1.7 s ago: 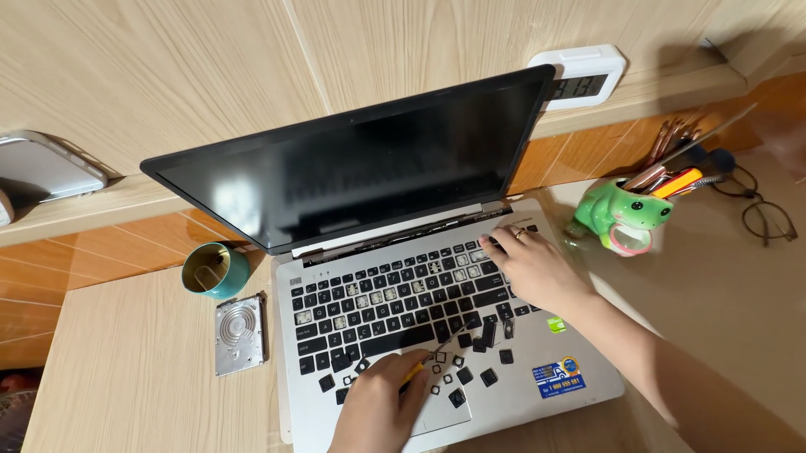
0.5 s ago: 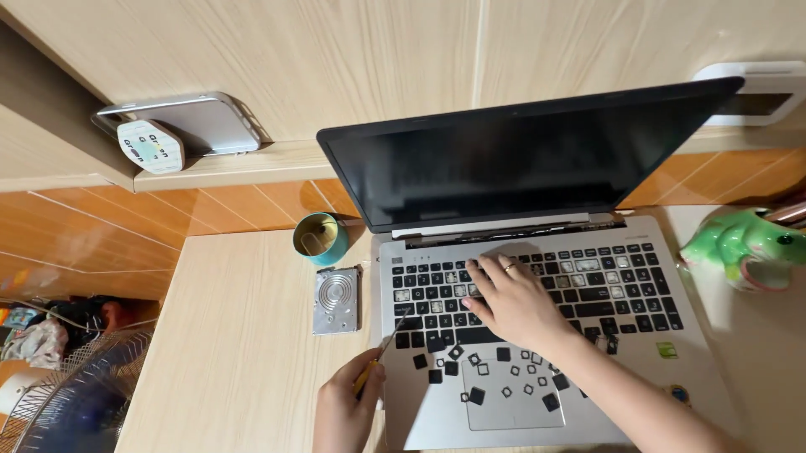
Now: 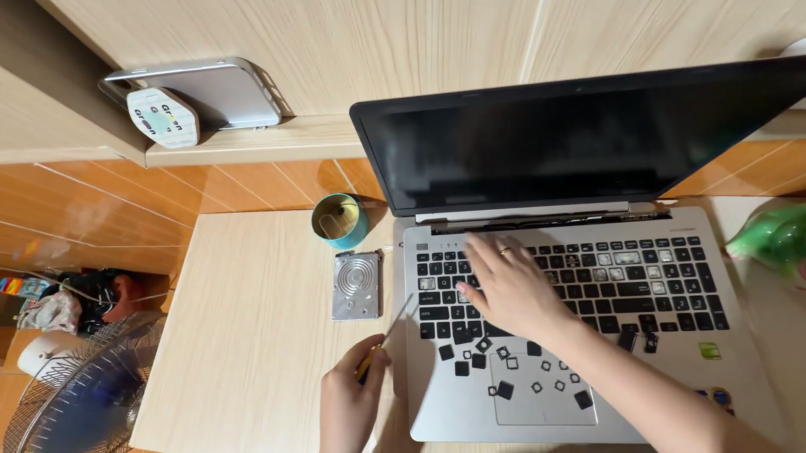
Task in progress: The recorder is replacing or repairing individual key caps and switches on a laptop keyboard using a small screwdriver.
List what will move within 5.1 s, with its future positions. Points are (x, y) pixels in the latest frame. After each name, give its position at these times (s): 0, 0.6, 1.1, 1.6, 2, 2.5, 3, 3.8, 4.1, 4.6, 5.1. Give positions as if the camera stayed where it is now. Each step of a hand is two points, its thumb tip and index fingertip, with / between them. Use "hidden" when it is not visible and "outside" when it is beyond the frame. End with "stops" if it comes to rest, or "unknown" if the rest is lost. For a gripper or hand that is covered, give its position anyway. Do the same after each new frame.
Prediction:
yellow-handled screwdriver: (379, 346) (322, 361) stops
square black keycap: (583, 399) (583, 399) (583, 399) (583, 399) (583, 399) (583, 399) (583, 399) (583, 399) (583, 399) (565, 396) (560, 396)
square black keycap: (505, 390) (505, 390) (505, 390) (505, 390) (505, 390) (505, 390) (505, 390) (505, 390) (472, 382) (488, 392) hidden
long black keycap: (627, 340) (627, 340) (627, 340) (627, 340) (628, 351) (628, 364) stops
left hand: (382, 352)/(382, 341) (325, 364)/(318, 356) (428, 383)/(397, 341) (473, 396)/(435, 341) outside/(573, 399) (620, 386)/(619, 366) (571, 361)/(574, 347) (484, 378)/(488, 361) (480, 408)/(479, 382) (495, 408)/(495, 394) (553, 420)/(549, 402)
right hand: (458, 288)/(471, 250) (708, 329)/(709, 292) (779, 369)/(747, 327) (692, 404)/(723, 348) (621, 413)/(619, 362) (645, 373)/(646, 340) (660, 376)/(657, 344) (605, 392)/(604, 371) (563, 420)/(563, 397) (572, 411)/(577, 389) (570, 411)/(569, 391)

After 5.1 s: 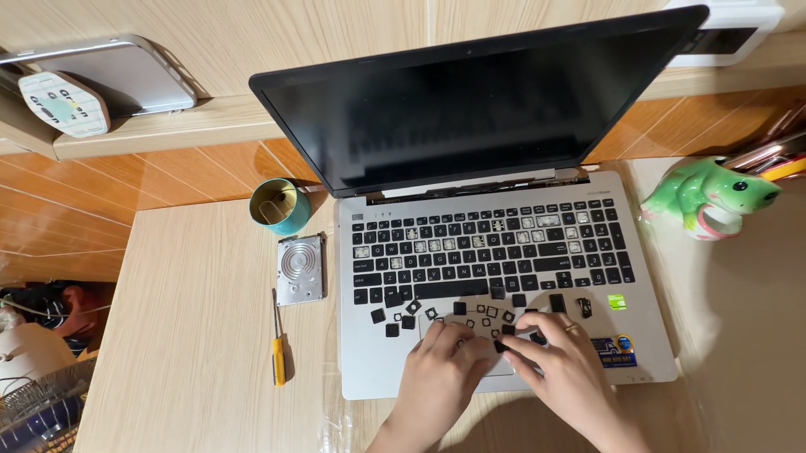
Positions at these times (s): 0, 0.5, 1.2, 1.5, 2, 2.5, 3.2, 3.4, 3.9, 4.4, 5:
square black keycap: (500, 345) (504, 345) (522, 363) (522, 365) (522, 356) (524, 351) (533, 360) (536, 362) (524, 325) (528, 305) (529, 310)
left hand: (489, 366)/(485, 349) (494, 364)/(489, 345) (511, 368)/(509, 356) (515, 378)/(513, 355) (527, 374)/(519, 359) (524, 367)/(518, 360) (534, 379)/(522, 370) (541, 378)/(529, 369) (518, 327)/(511, 318) (518, 310)/(516, 296) (513, 312)/(512, 302)
right hand: (508, 356)/(507, 338) (512, 355)/(514, 344) (534, 361)/(510, 346) (536, 364)/(513, 343) (534, 361)/(520, 340) (537, 355)/(525, 339) (546, 362)/(530, 347) (545, 361)/(536, 348) (524, 331)/(513, 309) (525, 315)/(522, 292) (527, 322)/(523, 297)

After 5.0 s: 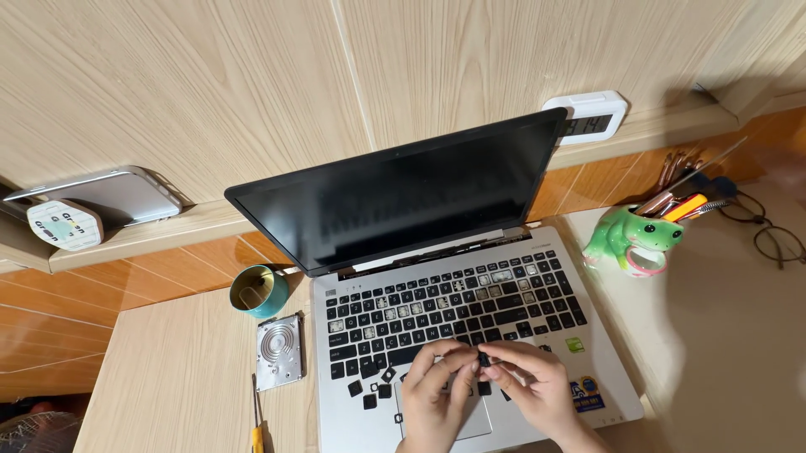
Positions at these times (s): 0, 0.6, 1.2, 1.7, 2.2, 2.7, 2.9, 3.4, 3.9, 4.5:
square black keycap: (484, 360) (489, 363) (488, 363) (486, 363) (486, 362) (480, 359) (479, 358) (489, 349) (496, 343) (493, 342)
small square key hinge clip: hidden hidden hidden hidden hidden hidden (472, 350) (476, 360) (473, 367) (487, 416)
left hand: (473, 364)/(470, 354) (481, 372)/(477, 361) (483, 377)/(477, 372) (484, 374)/(478, 370) (486, 375)/(477, 371) (477, 370)/(470, 369) (480, 367)/(472, 353) (469, 366)/(469, 359) (462, 369)/(463, 362) (485, 409)/(481, 401)
right hand: (492, 371)/(485, 347) (496, 372)/(494, 348) (496, 374)/(492, 352) (499, 367)/(495, 356) (499, 357)/(492, 353) (494, 368)/(483, 348) (495, 361)/(484, 351) (501, 353)/(488, 342) (511, 347)/(491, 334) (509, 344)/(503, 343)

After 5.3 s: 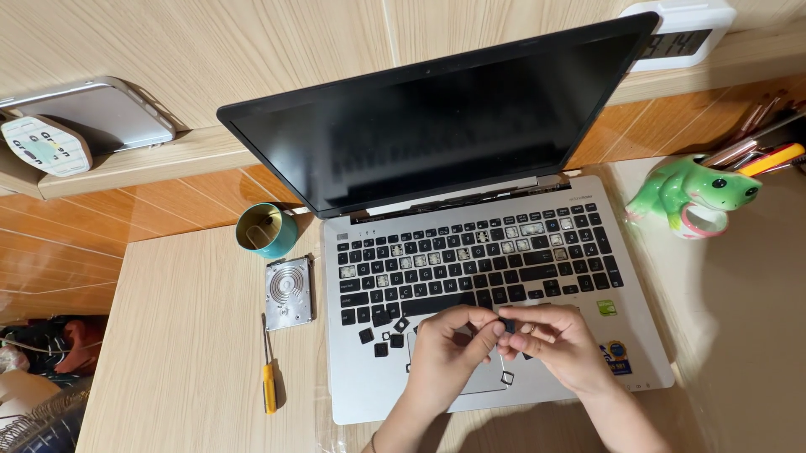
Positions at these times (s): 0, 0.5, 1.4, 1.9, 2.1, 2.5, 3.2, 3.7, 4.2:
square black keycap: (508, 325) (506, 330) (511, 340) (511, 328) (513, 326) (516, 334) (526, 424) (542, 451) (541, 434)
left hand: (502, 331)/(506, 332) (498, 332)/(502, 317) (502, 334)/(511, 346) (501, 335)/(508, 337) (504, 338)/(504, 332) (508, 342)/(502, 343) (522, 452)/(520, 401) outside/(532, 431) outside/(528, 423)
right hand: (516, 338)/(503, 311) (513, 338)/(510, 312) (508, 352)/(518, 327) (522, 334)/(514, 327) (524, 332)/(515, 340) (529, 339)/(519, 341) (555, 422)/(547, 415) (564, 443)/(543, 426) (573, 431)/(541, 426)

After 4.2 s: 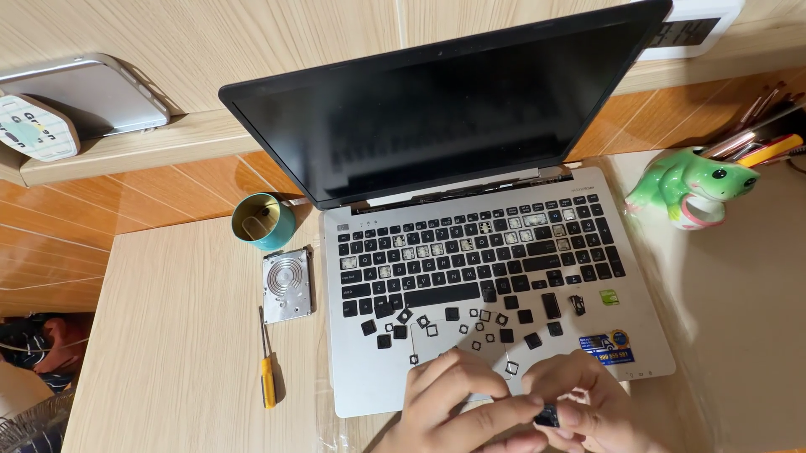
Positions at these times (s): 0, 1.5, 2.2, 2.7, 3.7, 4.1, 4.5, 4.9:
square black keycap: (545, 415) (557, 278) (551, 301) (554, 362) (555, 382) (558, 374) (553, 396) (556, 384)
small square key hinge clip: (511, 367) (511, 367) (548, 371) (576, 374) hidden hidden hidden hidden
left hand: (545, 445)/(535, 402) (467, 344)/(469, 335) (478, 360)/(473, 354) (544, 387)/(544, 374) (558, 383)/(547, 380) (546, 372)/(539, 363) (538, 398)/(533, 369) (556, 397)/(551, 371)
right hand: (575, 413)/(543, 410) (575, 278)/(546, 282) (570, 298)/(541, 304) (581, 359)/(541, 364) (575, 384)/(557, 374) (561, 387)/(543, 391) (563, 403)/(548, 389) (567, 396)/(564, 378)

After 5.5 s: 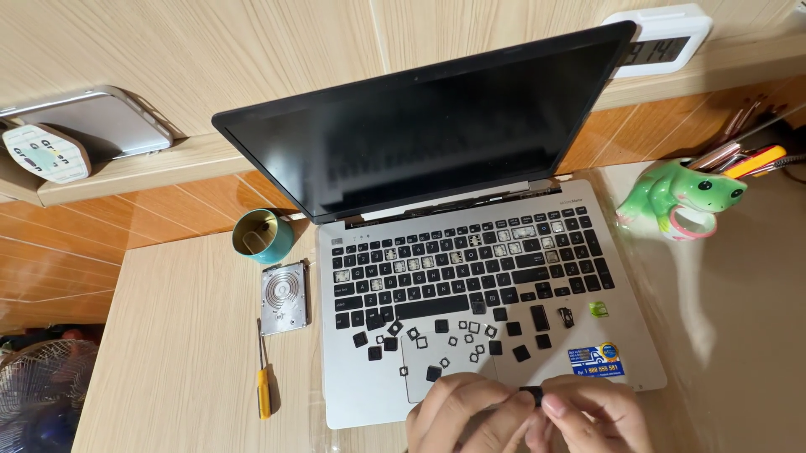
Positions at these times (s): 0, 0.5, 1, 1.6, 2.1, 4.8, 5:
square black keycap: (533, 395) (524, 391) (526, 395) (507, 388) (493, 365) (542, 426) (541, 435)
left hand: (548, 416)/(532, 396) (532, 410)/(513, 400) (545, 414)/(519, 409) (504, 379)/(491, 381) (493, 365)/(482, 365) unknown
right hand: (551, 402)/(542, 405) (541, 391)/(535, 401) (545, 395)/(540, 394) (520, 403)/(517, 373) (495, 388)/(503, 365) (554, 437)/(552, 416) (559, 437)/(551, 419)

